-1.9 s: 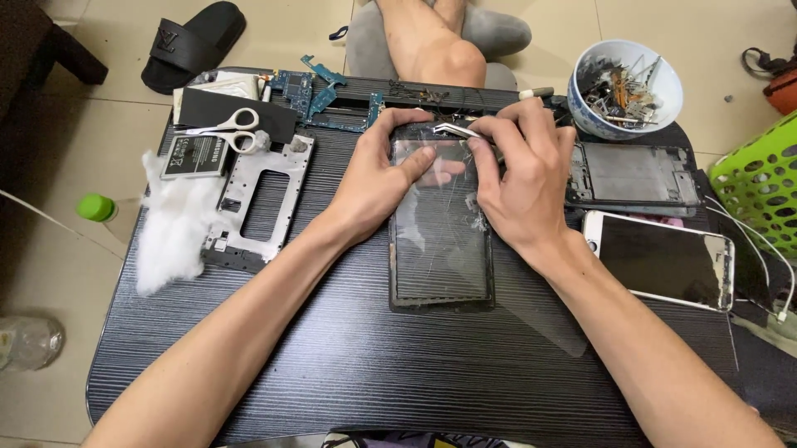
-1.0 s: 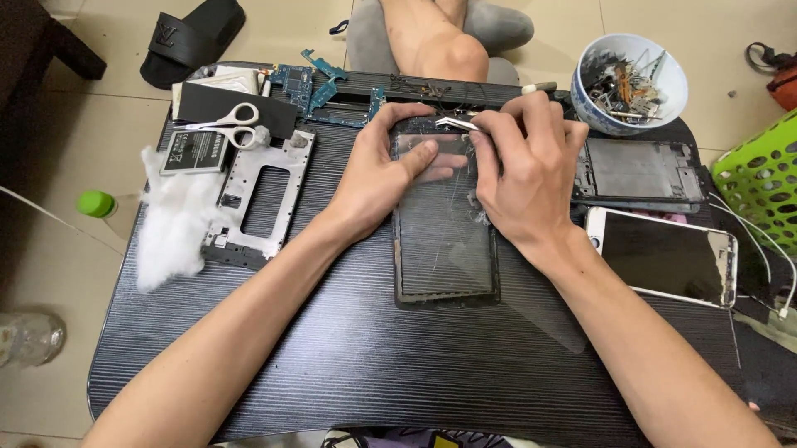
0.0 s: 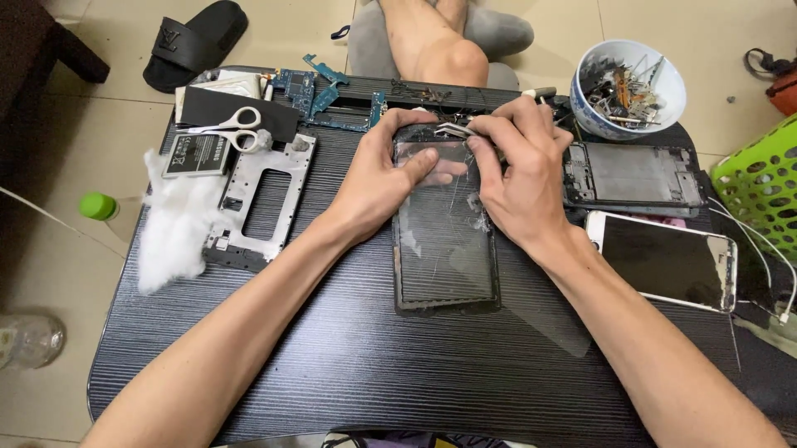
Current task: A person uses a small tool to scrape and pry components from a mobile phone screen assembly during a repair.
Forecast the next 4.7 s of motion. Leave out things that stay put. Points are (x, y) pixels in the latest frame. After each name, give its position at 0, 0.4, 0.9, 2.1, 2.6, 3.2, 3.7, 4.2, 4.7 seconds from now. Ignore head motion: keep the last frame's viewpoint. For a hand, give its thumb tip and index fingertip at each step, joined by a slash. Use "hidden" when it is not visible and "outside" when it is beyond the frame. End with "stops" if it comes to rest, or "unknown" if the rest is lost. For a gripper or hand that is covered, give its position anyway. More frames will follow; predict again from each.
cracked glass screen panel with black border: (446, 218) (444, 218) (448, 216) (427, 211) (429, 208) stops
curved metal tweezers: (468, 132) (470, 131) (472, 127) (493, 126) stops
left hand: (429, 148)/(432, 115) (431, 147)/(433, 116) (431, 146)/(432, 113) (434, 151)/(428, 120) (433, 149)/(426, 112) (431, 143)/(444, 134) stops
right hand: (471, 133)/(468, 131) (476, 133)/(471, 131) (477, 130)/(470, 126) (498, 133)/(495, 123) (499, 136)/(499, 124) (503, 137)/(499, 127) (500, 136)/(494, 127) stops

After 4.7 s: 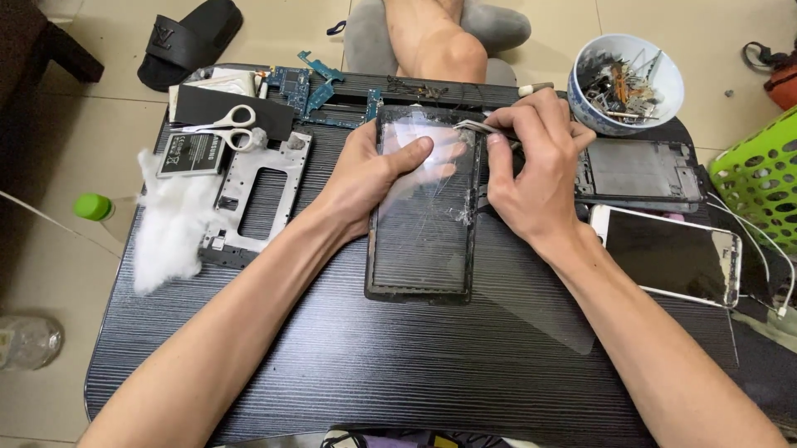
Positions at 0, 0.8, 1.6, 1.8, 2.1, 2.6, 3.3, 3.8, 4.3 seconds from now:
curved metal tweezers: (489, 129) (485, 132) (481, 136) (479, 135) (482, 131) (482, 131) (480, 134) (477, 140) (476, 145)
right hand: (495, 137)/(487, 129) (491, 141)/(483, 133) (488, 134)/(475, 131) (486, 132)/(474, 131) (489, 133)/(475, 128) (488, 135)/(473, 124) (487, 137)/(472, 129) (485, 141)/(468, 135) (482, 141)/(464, 138)

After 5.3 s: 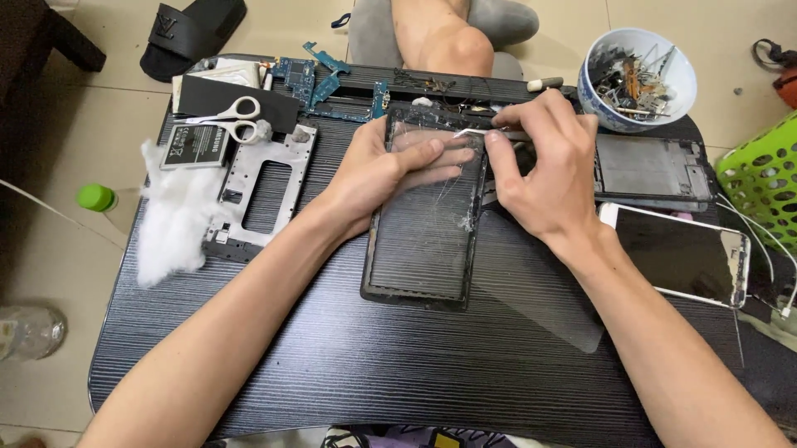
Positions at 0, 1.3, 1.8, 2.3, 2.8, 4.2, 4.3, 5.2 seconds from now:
cracked glass screen panel with black border: (425, 205) (429, 202) (431, 200) (430, 198) (432, 198) (442, 204) stops
curved metal tweezers: (491, 132) (487, 132) (475, 129) (483, 126) (483, 126) (612, 100) (612, 94) (615, 103)
right hand: (492, 134)/(495, 122) (483, 127)/(489, 128) (471, 121)/(479, 128) (478, 123)/(484, 124) (478, 121)/(484, 124) (606, 102)/(612, 82) (616, 102)/(614, 76) (622, 120)/(629, 92)

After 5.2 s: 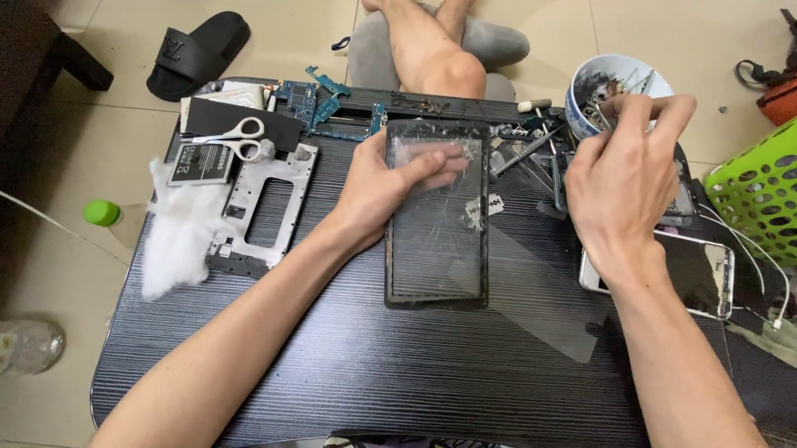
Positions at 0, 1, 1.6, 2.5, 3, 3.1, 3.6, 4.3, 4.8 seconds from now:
curved metal tweezers: (604, 121) (605, 128) (618, 127) (637, 125) (640, 126) (640, 126) (639, 126) (632, 114) (627, 120)
left hand: (440, 159)/(435, 143) (435, 153)/(437, 143) (433, 156)/(433, 141) (435, 160)/(434, 142) (436, 161)/(436, 142) (437, 160)/(436, 141) (437, 160)/(440, 149) (433, 154)/(452, 149) (438, 163)/(454, 154)
right hand: (611, 137)/(617, 111) (600, 126)/(605, 109) (611, 116)/(617, 117) (622, 104)/(622, 104) (619, 107)/(615, 100) (617, 107)/(618, 100) (618, 109)/(634, 110) (605, 96)/(631, 103) (605, 105)/(623, 103)

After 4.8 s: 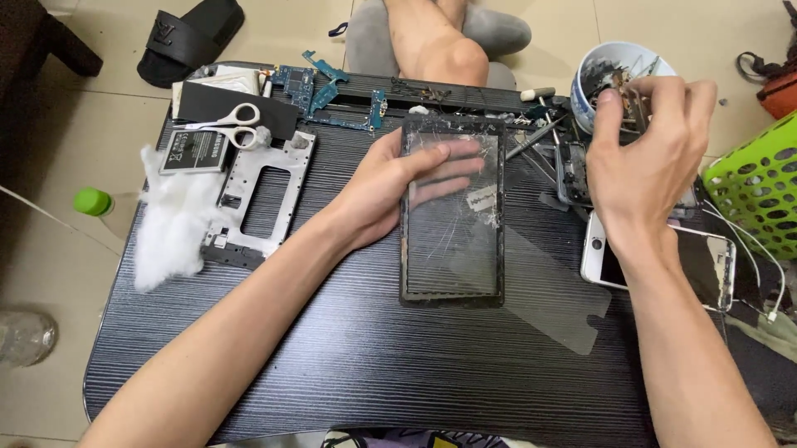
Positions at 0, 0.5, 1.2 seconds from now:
right hand: (613, 94)/(632, 91) (632, 97)/(631, 85) (620, 96)/(619, 84)

